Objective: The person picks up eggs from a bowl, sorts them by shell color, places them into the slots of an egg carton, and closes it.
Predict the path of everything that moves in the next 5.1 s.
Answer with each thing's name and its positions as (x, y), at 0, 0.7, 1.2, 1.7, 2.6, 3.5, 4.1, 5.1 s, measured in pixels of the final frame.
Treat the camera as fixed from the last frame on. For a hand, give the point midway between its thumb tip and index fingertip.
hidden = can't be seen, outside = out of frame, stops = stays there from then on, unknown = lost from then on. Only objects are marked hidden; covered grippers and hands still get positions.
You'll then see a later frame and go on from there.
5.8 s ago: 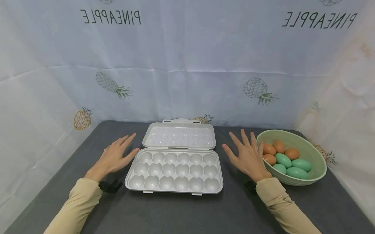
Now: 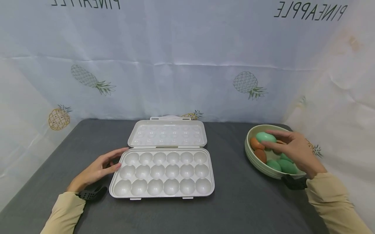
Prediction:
green egg: (266, 138) (240, 130) (214, 129) (201, 131) (173, 133) (153, 130) (140, 143) (131, 158)
right hand: (266, 140) (240, 131) (213, 129) (198, 131) (169, 131) (148, 129) (133, 145) (126, 159)

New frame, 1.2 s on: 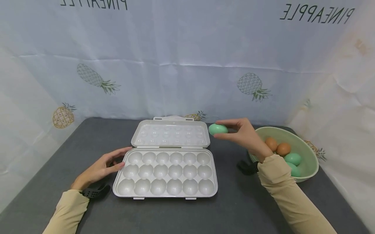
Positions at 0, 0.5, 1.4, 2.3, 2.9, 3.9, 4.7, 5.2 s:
green egg: (218, 130) (205, 131) (176, 133) (157, 130) (143, 142) (135, 157) stops
right hand: (216, 130) (202, 132) (173, 132) (152, 129) (137, 144) (129, 159) stops

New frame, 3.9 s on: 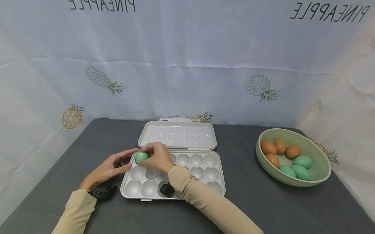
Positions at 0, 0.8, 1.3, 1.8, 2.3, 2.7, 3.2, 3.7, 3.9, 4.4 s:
right hand: (136, 159) (137, 160) (136, 157) (156, 146) (177, 141) (204, 135) (231, 133) (249, 135) (256, 137) (276, 144)

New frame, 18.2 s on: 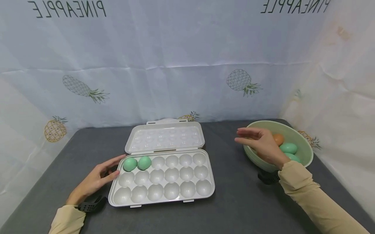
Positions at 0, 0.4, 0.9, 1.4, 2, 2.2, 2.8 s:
right hand: (238, 137) (247, 139) (265, 140) (275, 143) (279, 145) (281, 148) (283, 156)

